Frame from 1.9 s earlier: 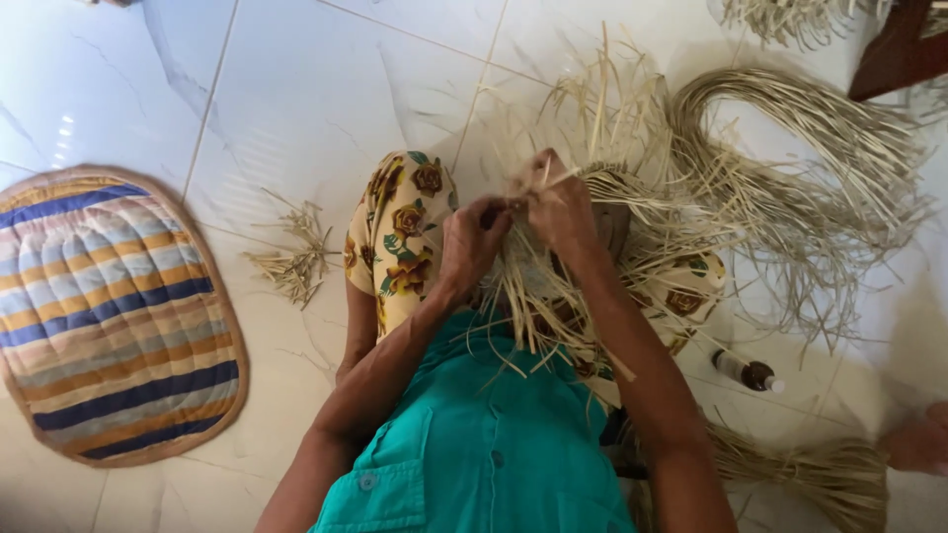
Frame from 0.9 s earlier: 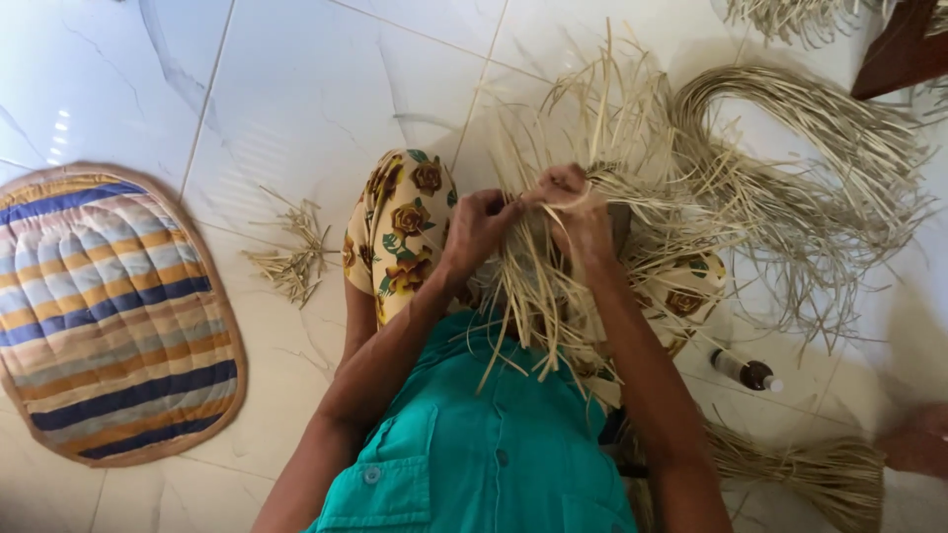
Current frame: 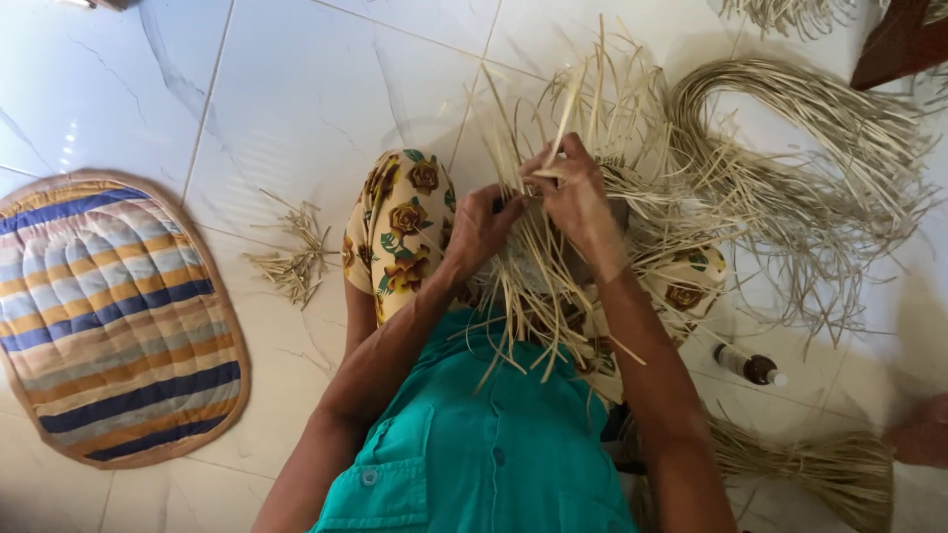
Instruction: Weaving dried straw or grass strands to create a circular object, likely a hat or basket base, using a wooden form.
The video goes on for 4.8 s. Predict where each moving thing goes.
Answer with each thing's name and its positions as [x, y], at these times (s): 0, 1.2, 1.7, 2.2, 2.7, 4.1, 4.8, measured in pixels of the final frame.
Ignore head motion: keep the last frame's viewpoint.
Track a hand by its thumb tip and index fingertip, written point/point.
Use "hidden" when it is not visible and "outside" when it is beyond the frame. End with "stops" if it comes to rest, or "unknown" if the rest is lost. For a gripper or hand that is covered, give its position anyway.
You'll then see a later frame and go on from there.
single dried straw strand: hidden hidden hidden hidden hidden [746, 345] [521, 283]
left hand: [525, 202]/[518, 210] [533, 194]/[528, 206] [536, 201]/[529, 216] [517, 228]/[511, 206] [569, 248]/[569, 248] [444, 212]/[438, 204] [303, 249]/[303, 254]
right hand: [537, 173]/[551, 160] [536, 211]/[552, 219] [554, 281]/[563, 286] [596, 254]/[600, 263] [576, 248]/[588, 254] [811, 323]/[763, 314] [653, 255]/[640, 231]

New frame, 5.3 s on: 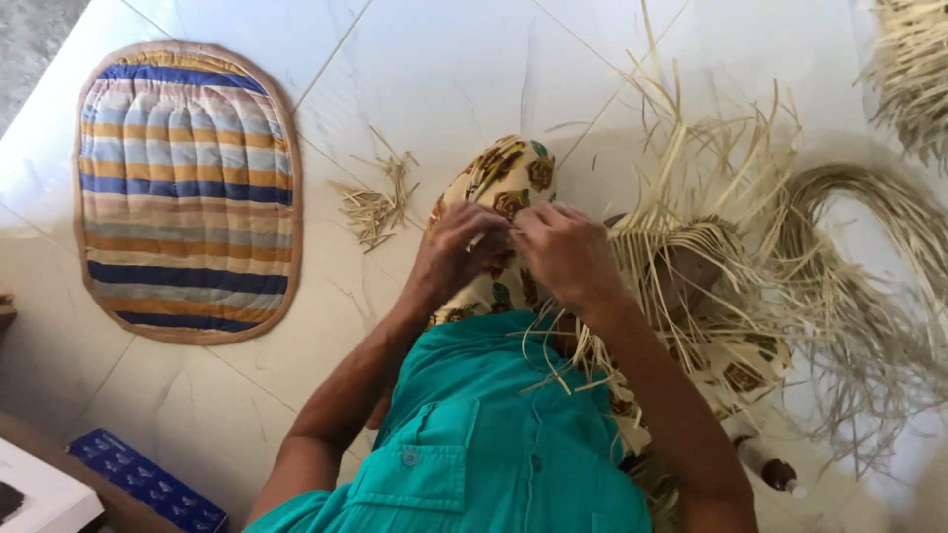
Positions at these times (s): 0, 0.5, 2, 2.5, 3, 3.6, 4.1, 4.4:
woven straw piece on round wooden form: [670, 269] [670, 269] [686, 281] stops
single dried straw strand: [512, 227] [644, 246] hidden hidden hidden hidden hidden hidden
left hand: [503, 236]/[507, 224] [565, 233]/[566, 231] [631, 240]/[627, 238] [636, 242]/[627, 235] [629, 239]/[631, 231] stops
right hand: [514, 237]/[519, 218] [720, 254]/[715, 244] [694, 245]/[686, 239] [657, 237]/[649, 241] [639, 227]/[642, 225] [647, 234]/[647, 220] [634, 233]/[634, 219] [674, 232]/[669, 222]

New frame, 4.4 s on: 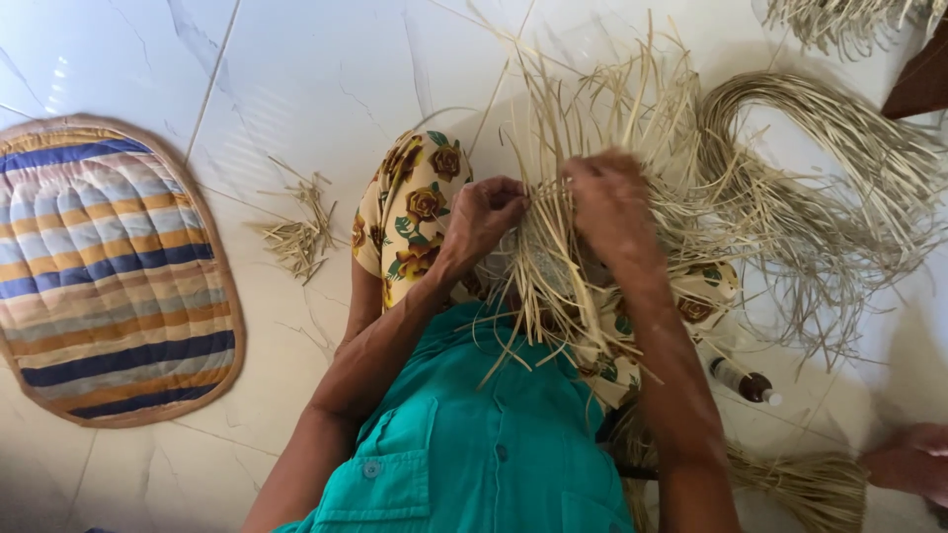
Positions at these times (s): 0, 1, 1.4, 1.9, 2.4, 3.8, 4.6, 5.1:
right hand: [571, 187]/[563, 178] [550, 200]/[551, 189] [550, 201]/[553, 194] [550, 217]/[555, 214] [540, 231]/[546, 225] [544, 211]/[545, 199] [599, 193]/[608, 187] [519, 260]/[538, 260]

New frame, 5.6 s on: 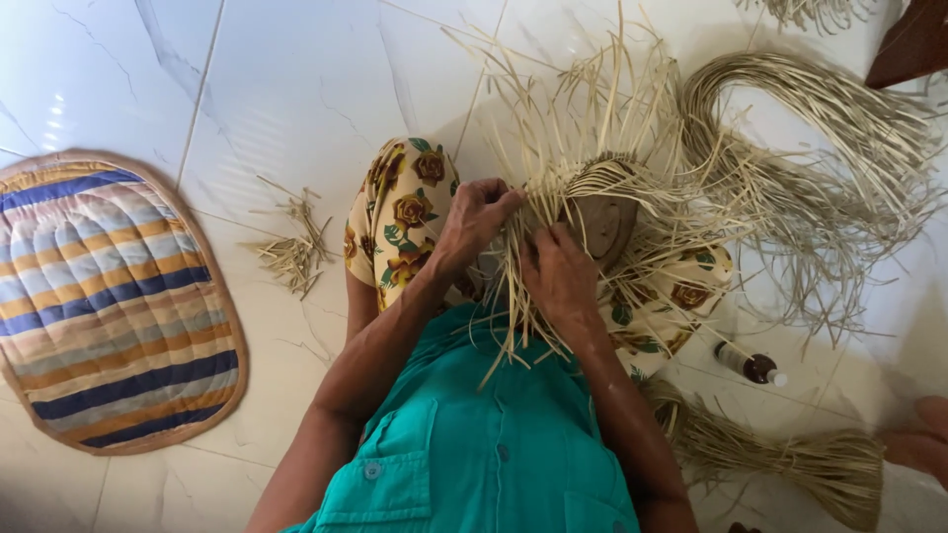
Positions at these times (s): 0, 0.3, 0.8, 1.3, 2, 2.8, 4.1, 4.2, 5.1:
left hand: [523, 197]/[511, 216] [525, 193]/[511, 215] [530, 192]/[514, 215] [525, 196]/[518, 215] [522, 192]/[503, 176] [536, 196]/[536, 192] [467, 179]/[438, 181] [535, 194]/[534, 189] [542, 217]/[533, 203]
right hand: [525, 247]/[535, 246] [515, 246]/[531, 233] [543, 277]/[540, 284] [590, 371]/[583, 367] [534, 185]/[545, 193] [547, 198]/[549, 188] [496, 198]/[503, 186] [501, 192]/[535, 156] [677, 191]/[685, 180]

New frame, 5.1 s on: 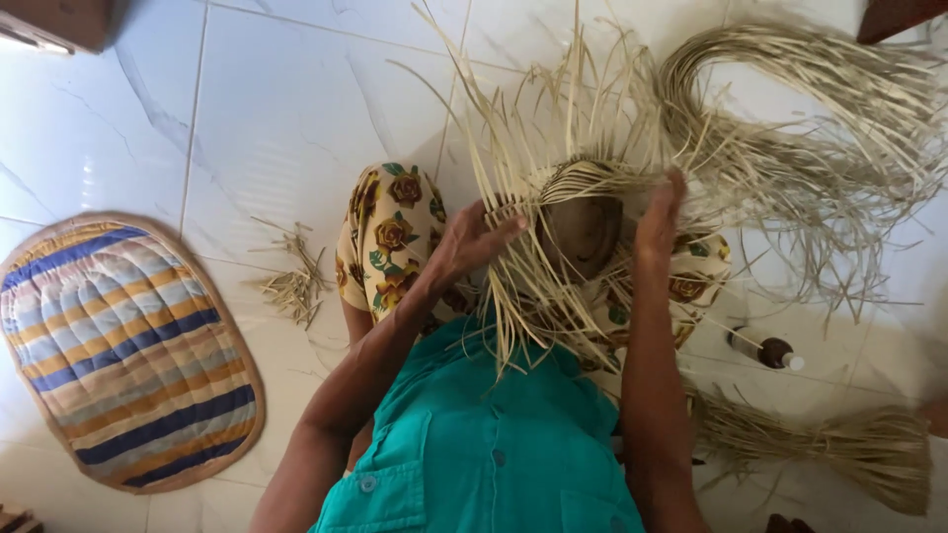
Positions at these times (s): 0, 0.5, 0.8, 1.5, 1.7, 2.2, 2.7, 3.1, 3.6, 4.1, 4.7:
left hand: [524, 224]/[515, 210] [529, 240]/[521, 246] [529, 243]/[520, 254] [513, 207]/[513, 243] [512, 208]/[516, 247] [517, 204]/[522, 212] [506, 213]/[509, 236] [537, 233]/[523, 212] [506, 217]/[522, 215] [536, 205]/[512, 228] [532, 205]/[495, 237]
right hand: [663, 182]/[673, 169] [637, 161]/[630, 179] [627, 157]/[626, 177] [550, 241]/[555, 203] [527, 294]/[523, 266] [574, 244]/[562, 216] [533, 221]/[548, 220] [529, 280]/[531, 245] [518, 299]/[545, 253] [522, 286]/[525, 264] [568, 210]/[570, 214]

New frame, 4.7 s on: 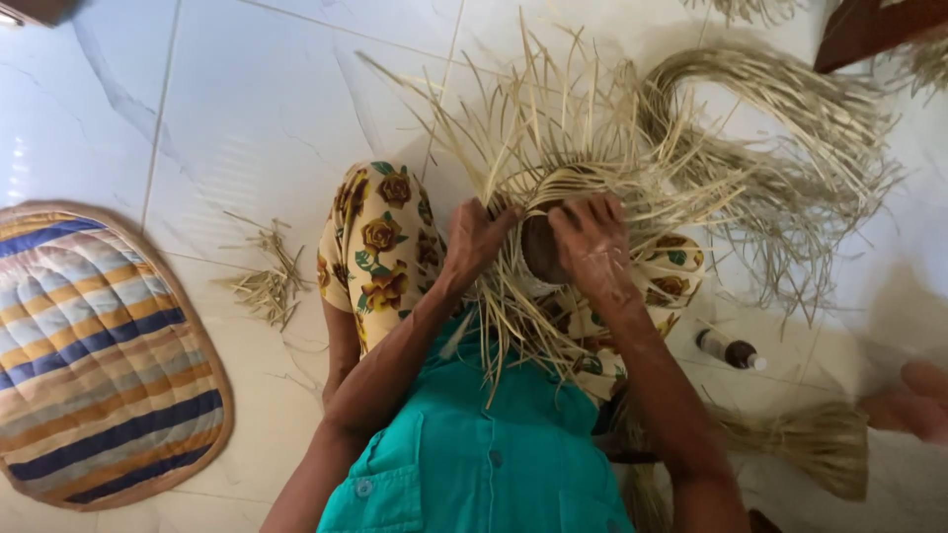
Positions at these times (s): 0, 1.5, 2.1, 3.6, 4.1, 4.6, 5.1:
left hand: [519, 208]/[481, 239] [495, 227]/[518, 222] [517, 208]/[512, 208] [498, 209]/[473, 204] [468, 241]/[466, 233] [470, 232]/[473, 229] [468, 231]/[472, 233]
right hand: [553, 214]/[555, 218] [524, 200]/[527, 187] [534, 217]/[516, 196] [420, 276]/[427, 282] [408, 290]/[420, 289] [555, 275]/[546, 230] [475, 226]/[480, 221]

